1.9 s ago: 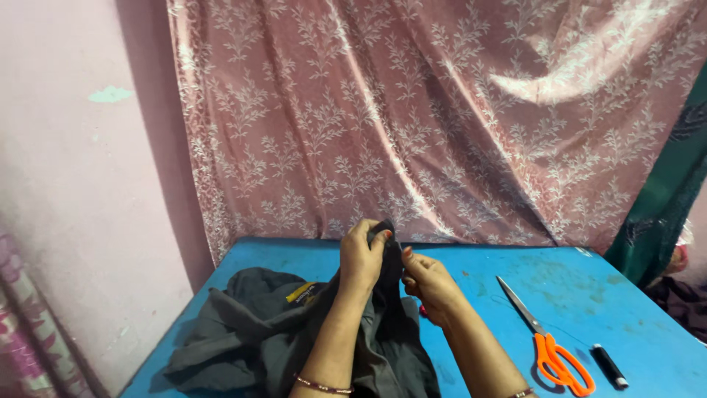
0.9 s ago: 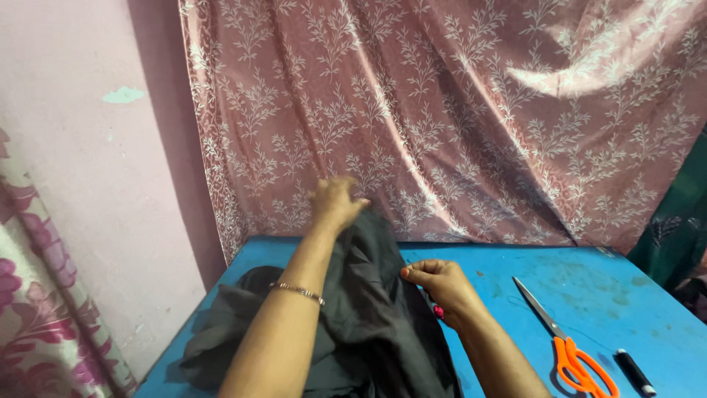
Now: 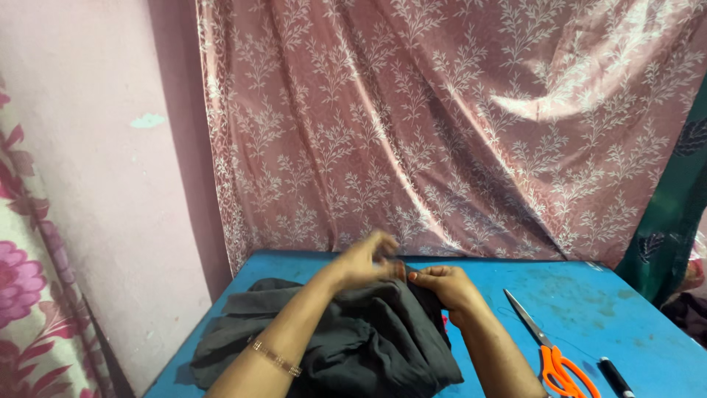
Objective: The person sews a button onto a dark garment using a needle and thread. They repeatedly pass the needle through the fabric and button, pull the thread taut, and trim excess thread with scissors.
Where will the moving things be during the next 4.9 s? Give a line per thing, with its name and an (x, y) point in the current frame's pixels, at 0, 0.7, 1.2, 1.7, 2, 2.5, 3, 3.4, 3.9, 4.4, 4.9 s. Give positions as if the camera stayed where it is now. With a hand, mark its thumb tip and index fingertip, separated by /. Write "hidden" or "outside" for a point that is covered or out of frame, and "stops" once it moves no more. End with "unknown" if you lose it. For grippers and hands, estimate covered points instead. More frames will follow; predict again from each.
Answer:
dark grey shirt: (342, 337) (341, 330) (353, 331) (338, 283) (357, 324) (358, 316) (357, 328) (361, 339) (360, 342) (358, 337) (323, 341)
left hand: (400, 271)/(395, 246) (321, 374)/(316, 370) (407, 256)/(398, 253) (305, 169)/(300, 173) (390, 244)/(386, 247) (340, 249)/(332, 232) (394, 252)/(389, 243) (386, 265)/(385, 264) (379, 263)/(381, 257) (387, 258)/(389, 255) (420, 273)/(423, 280)
right hand: (412, 277)/(412, 281) (437, 271)/(438, 277) (426, 253)/(431, 251) (475, 260)/(472, 245) (419, 255)/(412, 242) (443, 272)/(443, 274) (418, 273)/(414, 268) (435, 298)/(436, 300) (446, 280)/(438, 288) (432, 283)/(430, 285) (438, 282)/(432, 282)

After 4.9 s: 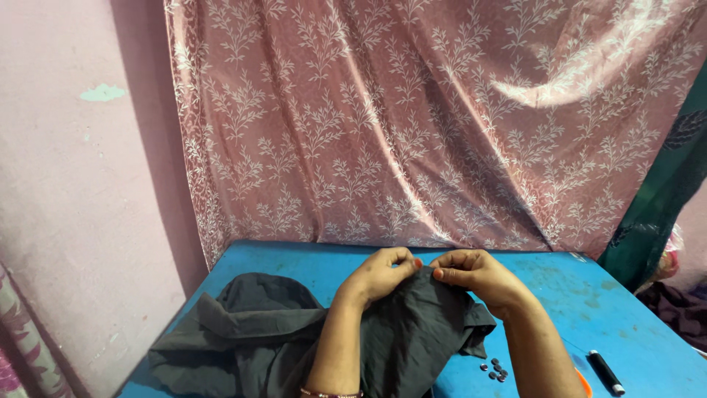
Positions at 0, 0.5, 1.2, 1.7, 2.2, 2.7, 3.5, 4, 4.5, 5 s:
dark grey shirt: (315, 332) (319, 331) (315, 332) (317, 331) (313, 327) (312, 327) (345, 319) (323, 344) stops
sewing needle with black thread: hidden (434, 263) (431, 272) (427, 268) (422, 254) (413, 246) (649, 262) (527, 211) (501, 212) (483, 223)
small dark button: hidden hidden hidden hidden hidden hidden hidden hidden (490, 367) (440, 272)
left hand: (421, 262)/(423, 269) (423, 277)/(420, 277) (417, 277)/(417, 275) (417, 265)/(419, 268) (414, 256)/(416, 254) (405, 249)/(408, 243) (333, 233)/(342, 229) (488, 358)/(496, 365) (488, 375)/(484, 366) (440, 270)/(440, 261)
right hand: (438, 271)/(430, 271) (445, 261)/(428, 260) (441, 284)/(430, 277) (437, 283)/(427, 277) (424, 263)/(421, 251) (419, 249)/(422, 248) (647, 264)/(657, 263) (532, 217)/(534, 215) (507, 212)/(509, 211) (488, 225)/(486, 221)

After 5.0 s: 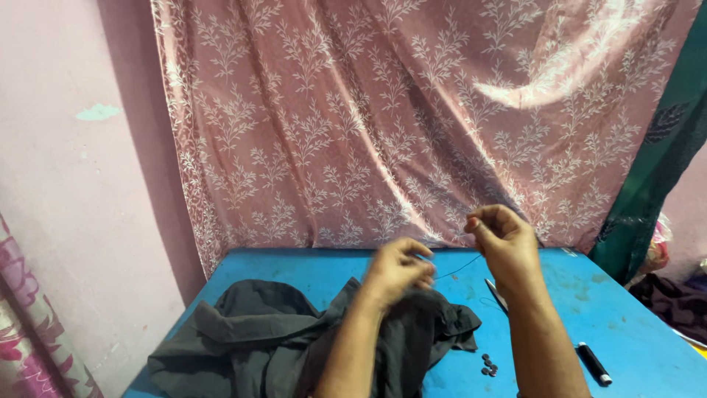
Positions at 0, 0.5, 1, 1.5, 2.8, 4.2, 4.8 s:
dark grey shirt: (315, 337) (315, 337) (315, 337) (315, 337) (315, 337) (303, 333) (299, 329)
sewing needle with black thread: (467, 219) (413, 241) (412, 238) (412, 240) (408, 239) hidden (402, 254)
small dark button: (429, 269) (408, 243) (408, 241) (408, 243) (407, 243) hidden (400, 254)
left hand: (428, 267)/(428, 258) (405, 240)/(408, 237) (405, 243)/(407, 227) (406, 241)/(410, 232) (405, 243)/(408, 240) (401, 259)/(404, 255) (396, 252)/(393, 234)
right hand: (472, 221)/(471, 218) (419, 243)/(415, 240) (419, 243)/(415, 240) (419, 242)/(415, 240) (411, 247)/(411, 234) (590, 83)/(591, 76) (409, 260)/(406, 260)

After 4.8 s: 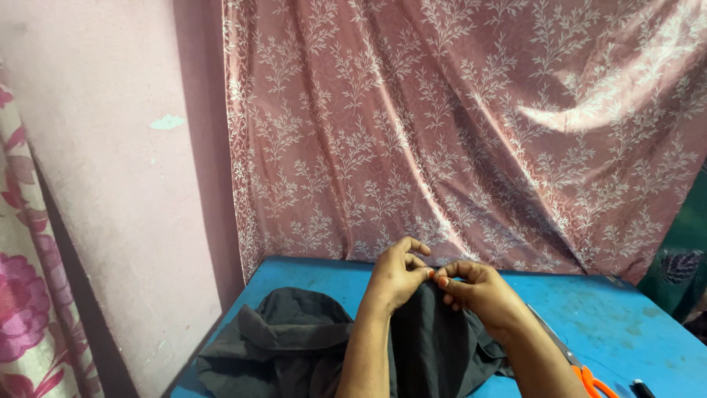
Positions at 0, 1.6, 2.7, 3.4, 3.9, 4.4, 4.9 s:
dark grey shirt: (337, 343) (380, 344) (333, 348) (337, 341) (344, 340) (340, 338) (338, 339)
sewing needle with black thread: (435, 273) hidden (416, 280) (419, 276) (422, 276) (472, 245) (434, 261)
small dark button: (433, 273) hidden (414, 274) (418, 271) (423, 269) (428, 268) (431, 268)
left hand: (429, 271)/(426, 253) (410, 277)/(408, 279) (410, 270)/(412, 270) (414, 269)/(414, 265) (420, 267)/(418, 263) (424, 266)/(426, 262) (428, 268)/(431, 266)
right hand: (443, 280)/(438, 280) (663, 181)/(662, 174) (420, 288)/(417, 284) (422, 286)/(418, 281) (426, 280)/(422, 278) (479, 247)/(479, 249) (442, 262)/(435, 263)

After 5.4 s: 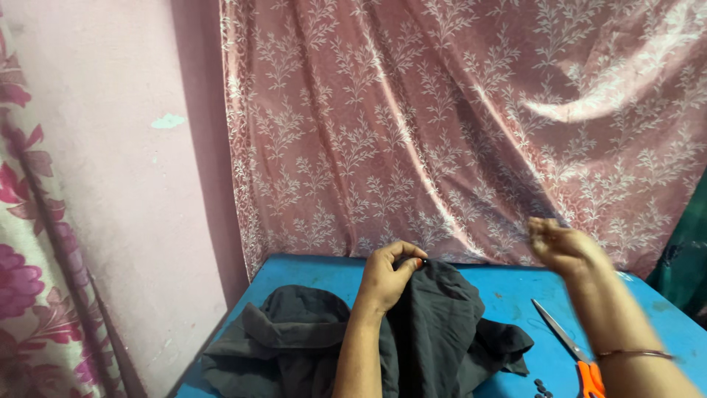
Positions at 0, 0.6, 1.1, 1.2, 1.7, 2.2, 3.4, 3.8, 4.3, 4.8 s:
dark grey shirt: (392, 337) (391, 334) (346, 340) (346, 339) (342, 343) (341, 342) (338, 342) (344, 342) (396, 350) (391, 351)
sewing needle with black thread: (530, 222) (485, 243) (442, 264) (441, 263) (437, 262) (440, 265) (437, 264) (431, 259) (560, 212) (504, 237)
small dark button: (425, 261) (418, 261) (432, 266) (432, 266) (431, 265) (433, 269) (433, 267) (429, 271) (417, 273) (406, 277)
left hand: (419, 261)/(424, 257) (414, 259)/(418, 257) (427, 258)/(427, 260) (428, 258)/(428, 260) (429, 259)/(433, 264) (430, 263)/(436, 269) (430, 265)/(432, 258) (429, 270)/(419, 253) (415, 269)/(414, 266) (401, 273)/(405, 274)
right hand: (552, 213)/(545, 213) (601, 220)/(598, 214) (449, 269)/(442, 263) (450, 272)/(444, 266) (449, 272)/(440, 265) (451, 267)/(445, 265) (442, 272)/(438, 265) (443, 264)/(442, 259) (559, 219)/(559, 215) outside/(702, 205)

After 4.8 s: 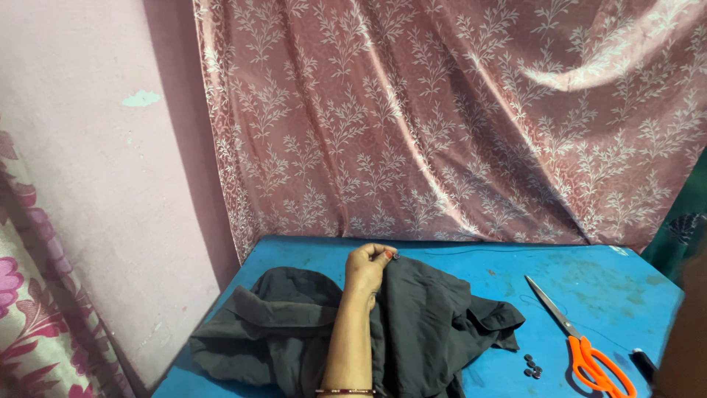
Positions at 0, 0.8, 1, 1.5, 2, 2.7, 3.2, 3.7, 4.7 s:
dark grey shirt: (381, 329) (330, 329) (329, 329) (330, 329) (332, 329) (339, 329) (335, 327) (340, 323) (378, 318)
sewing needle with black thread: (495, 214) (417, 250) (417, 250) (415, 252) (414, 251) (421, 252) (424, 242) (438, 255) hidden
small dark button: (395, 256) (411, 250) (411, 250) (411, 251) (411, 251) (418, 253) (426, 256) (435, 259) (401, 239)
left hand: (391, 252)/(395, 253) (408, 247)/(408, 235) (408, 247)/(407, 235) (407, 246)/(408, 236) (407, 245)/(409, 235) (414, 247)/(414, 233) (417, 249)/(425, 233) (434, 254)/(432, 232) (403, 234)/(405, 240)
right hand: (706, 185)/(699, 177) (429, 252)/(424, 247) (428, 252)/(424, 247) (428, 253)/(423, 249) (430, 252)/(423, 249) (429, 253)/(427, 254) (435, 242)/(436, 226) (445, 254)/(439, 252) (659, 285)/(646, 282)

